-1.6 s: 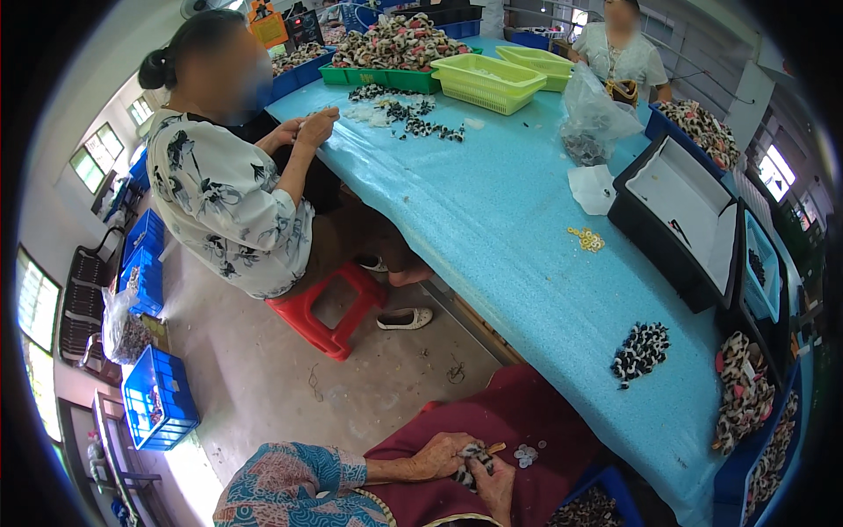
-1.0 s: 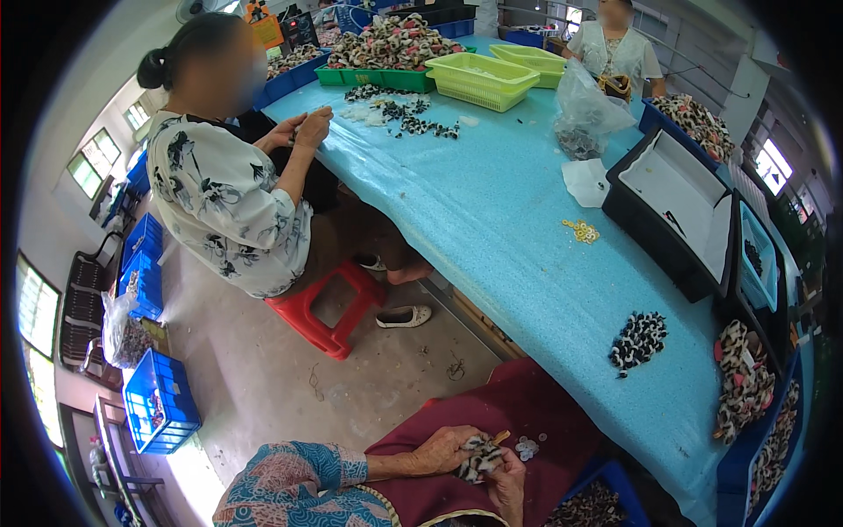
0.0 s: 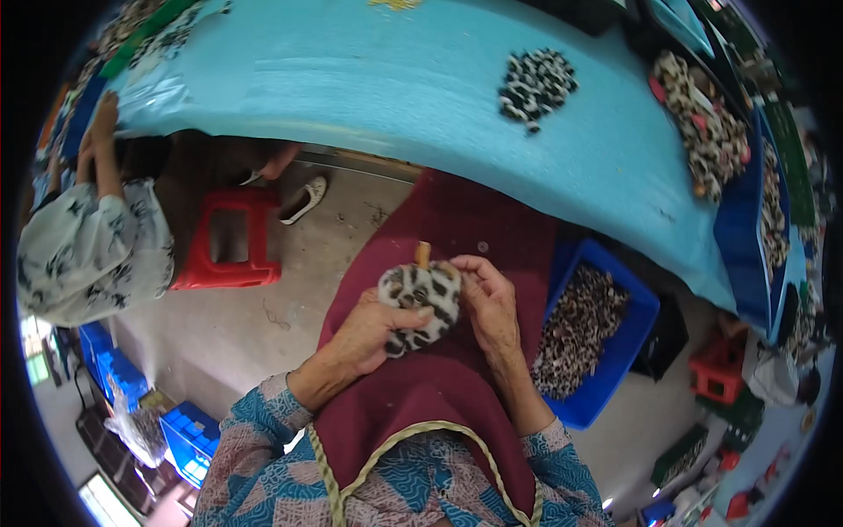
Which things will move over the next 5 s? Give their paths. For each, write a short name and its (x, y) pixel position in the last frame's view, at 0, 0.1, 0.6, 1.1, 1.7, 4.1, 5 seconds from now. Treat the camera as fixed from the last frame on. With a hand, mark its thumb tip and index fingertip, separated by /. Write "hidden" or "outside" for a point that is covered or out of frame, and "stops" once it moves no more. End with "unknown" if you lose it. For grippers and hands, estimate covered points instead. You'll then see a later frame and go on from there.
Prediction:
leopard-print plush toy: (419, 303) (424, 303) (435, 309) (420, 300) (421, 293) (428, 341) (417, 384)
black plastic safety eye: (532, 129) (532, 129) (532, 129) (532, 129) (555, 142) hidden hidden
left hand: (434, 321)/(443, 294) (434, 314)/(442, 289) (445, 325)/(449, 290) (429, 311)/(436, 291) (428, 306)/(434, 283) (431, 342)/(433, 318) (409, 402)/(425, 391)
right hand: (463, 276)/(451, 268) (483, 273)/(463, 268) (465, 277)/(460, 267) (545, 235)/(547, 224) (546, 166)/(545, 150) (452, 339)/(452, 329) (448, 396)/(451, 387)

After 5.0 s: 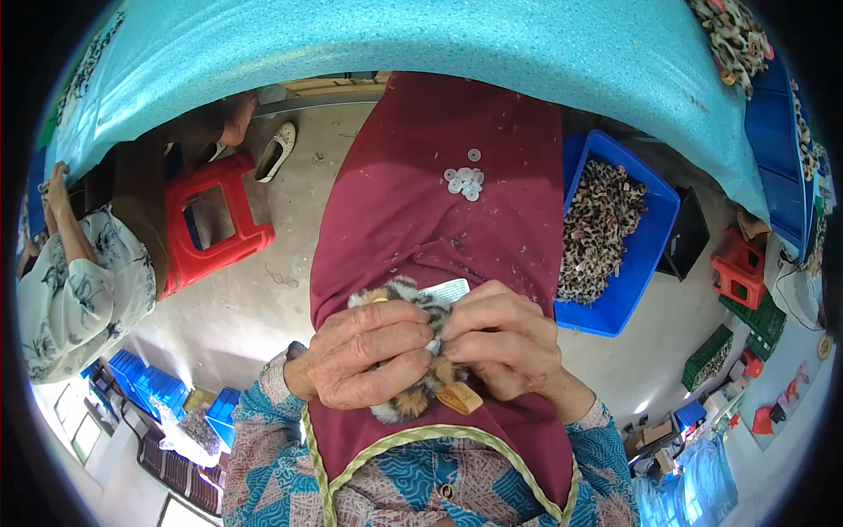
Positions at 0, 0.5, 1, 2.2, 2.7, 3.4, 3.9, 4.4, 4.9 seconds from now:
leopard-print plush toy: (415, 345) (418, 334) (417, 323) (401, 336) (410, 329) (413, 317) (397, 327) (396, 339) (413, 331)
left hand: (412, 363)/(425, 354) (414, 373)/(421, 370) (409, 369)/(421, 369) (400, 366)/(394, 361) (413, 378)/(417, 355) (408, 368)/(408, 362) (396, 372)/(406, 384) (399, 385)/(398, 387) (402, 381)/(387, 381)
right hand: (456, 351)/(455, 345) (453, 372)/(454, 374) (453, 374)/(458, 364) (441, 373)/(441, 366) (448, 379)/(450, 372) (441, 365)/(445, 348) (441, 366)/(439, 337) (441, 359)/(451, 349) (442, 385)/(457, 373)

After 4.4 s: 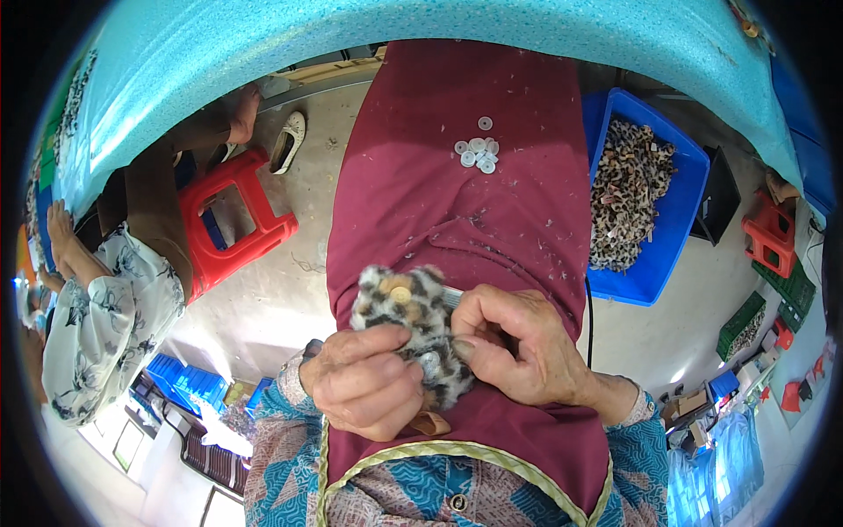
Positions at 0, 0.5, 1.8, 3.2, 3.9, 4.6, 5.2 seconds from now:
leopard-print plush toy: (415, 332) (431, 324) (434, 337) (426, 325) (446, 331) (447, 251) (467, 246)
black plastic safety eye: hidden hidden hidden hidden hidden (472, 252) (560, 219)
left hand: (422, 379)/(418, 382) (424, 374)/(406, 379) (419, 371)/(419, 386) (423, 360)/(427, 380) (424, 329)/(446, 315) (458, 235)/(459, 235) (471, 245)/(474, 229)
right hand: (463, 351)/(472, 340) (464, 379)/(479, 367) (451, 345)/(469, 336) (456, 351)/(477, 348) (466, 307)/(475, 328) (472, 268)/(470, 235) (543, 231)/(548, 214)

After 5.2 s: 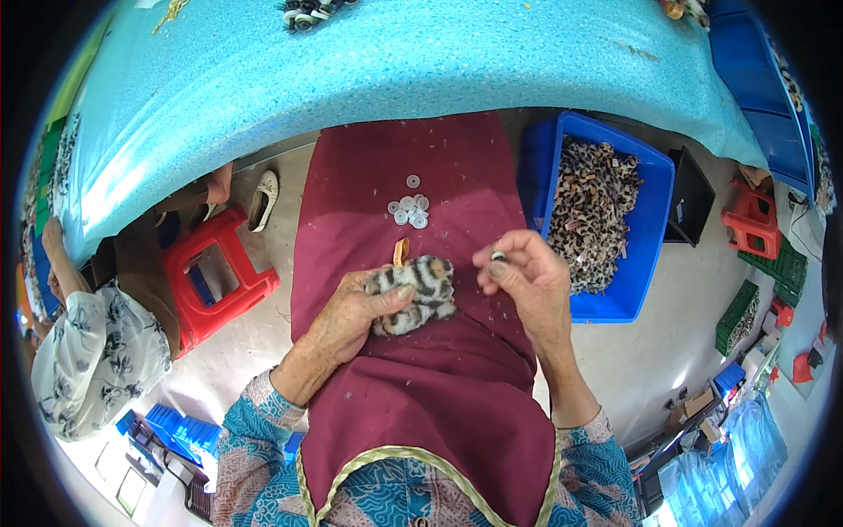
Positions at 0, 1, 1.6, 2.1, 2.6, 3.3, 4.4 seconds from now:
leopard-print plush toy: (412, 294) (404, 292) (404, 280) (417, 290) (414, 278) stops
black plastic safety eye: (498, 257) (456, 252) (441, 271) (439, 246) (458, 250) (468, 240) (502, 236)
left hand: (413, 294)/(420, 276) (401, 297)/(421, 276) (415, 285)/(410, 265) (416, 299)/(432, 274) (418, 294)/(427, 250) (435, 309)/(432, 245) (435, 305)/(431, 244)
right hand: (482, 271)/(485, 254) (445, 256)/(451, 242) (439, 277)/(437, 262) (436, 251)/(437, 237) (445, 256)/(449, 241) (456, 244)/(461, 226) (485, 252)/(498, 226)

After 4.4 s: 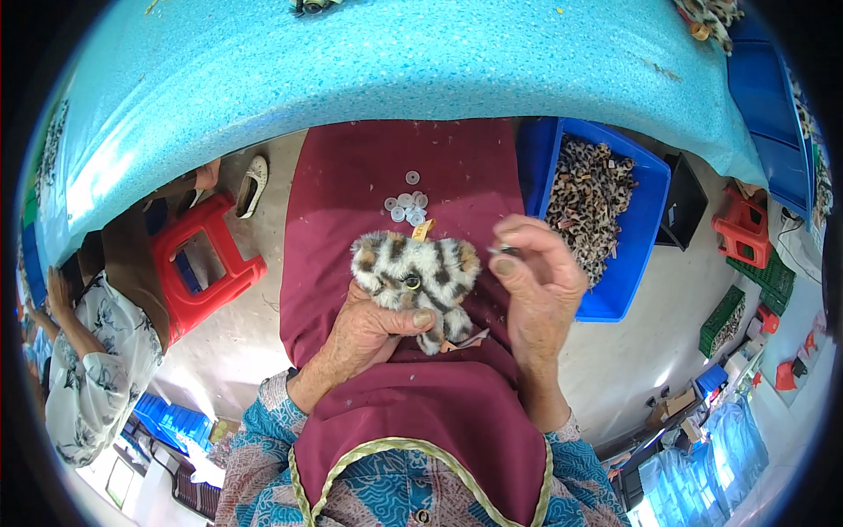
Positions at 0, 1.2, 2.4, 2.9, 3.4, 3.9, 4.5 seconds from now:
leopard-print plush toy: (416, 283) (409, 258) (420, 320) (374, 423) (390, 432) (430, 410) (397, 396)
black plastic safety eye: (504, 250) (449, 291) (436, 339) hidden hidden hidden hidden
translucent plastic washer: (412, 177) (412, 177) (412, 177) (412, 177) (412, 177) (412, 177) (380, 311)
left hand: (433, 317)/(430, 251) (422, 270)/(424, 240) (442, 351)/(433, 314) (396, 408)/(389, 383) (398, 413)/(392, 398) (425, 403)/(432, 398) (396, 395)/(397, 387)
right hand: (487, 265)/(501, 240) (458, 301)/(455, 275) (457, 297)/(451, 276) (421, 397)/(427, 394) (430, 412)/(439, 415) (442, 217)/(439, 212) (391, 303)/(376, 262)

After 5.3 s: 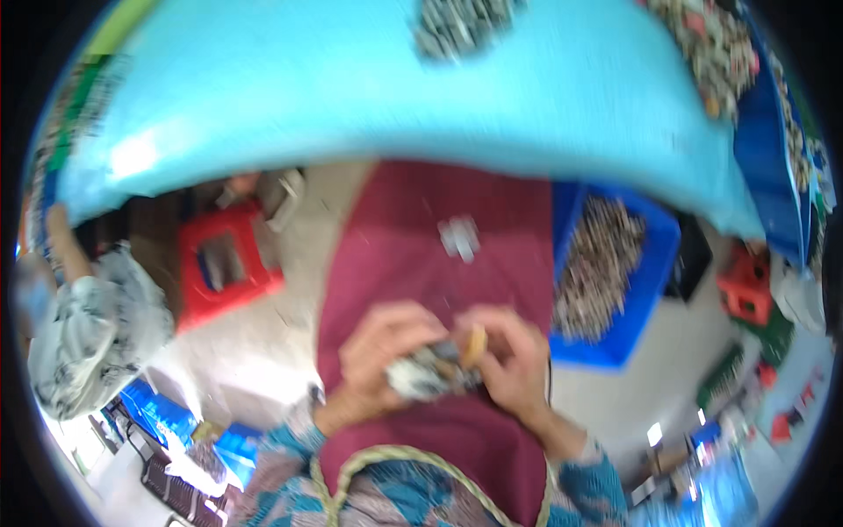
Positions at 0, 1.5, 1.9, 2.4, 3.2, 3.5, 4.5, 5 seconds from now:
leopard-print plush toy: (435, 369) (433, 317) (444, 355) (443, 355) (447, 340) (451, 340) (448, 337) (440, 322)
black plastic safety eye: hidden hidden (459, 355) (451, 358) (476, 342) (482, 346) (479, 342) hidden
left hand: (449, 364)/(445, 330) (397, 317)/(431, 293) (420, 355)/(439, 324) (419, 341)/(447, 321) (429, 326)/(448, 319) (434, 357)/(451, 323) (414, 321)/(453, 313) (417, 308)/(438, 293)
right hand: (465, 346)/(463, 320) (453, 290)/(455, 280) (457, 320)/(455, 306) (453, 354)/(446, 322) (453, 305)/(451, 309) (460, 299)/(460, 308) (464, 292)/(459, 294) (476, 294)/(477, 283)

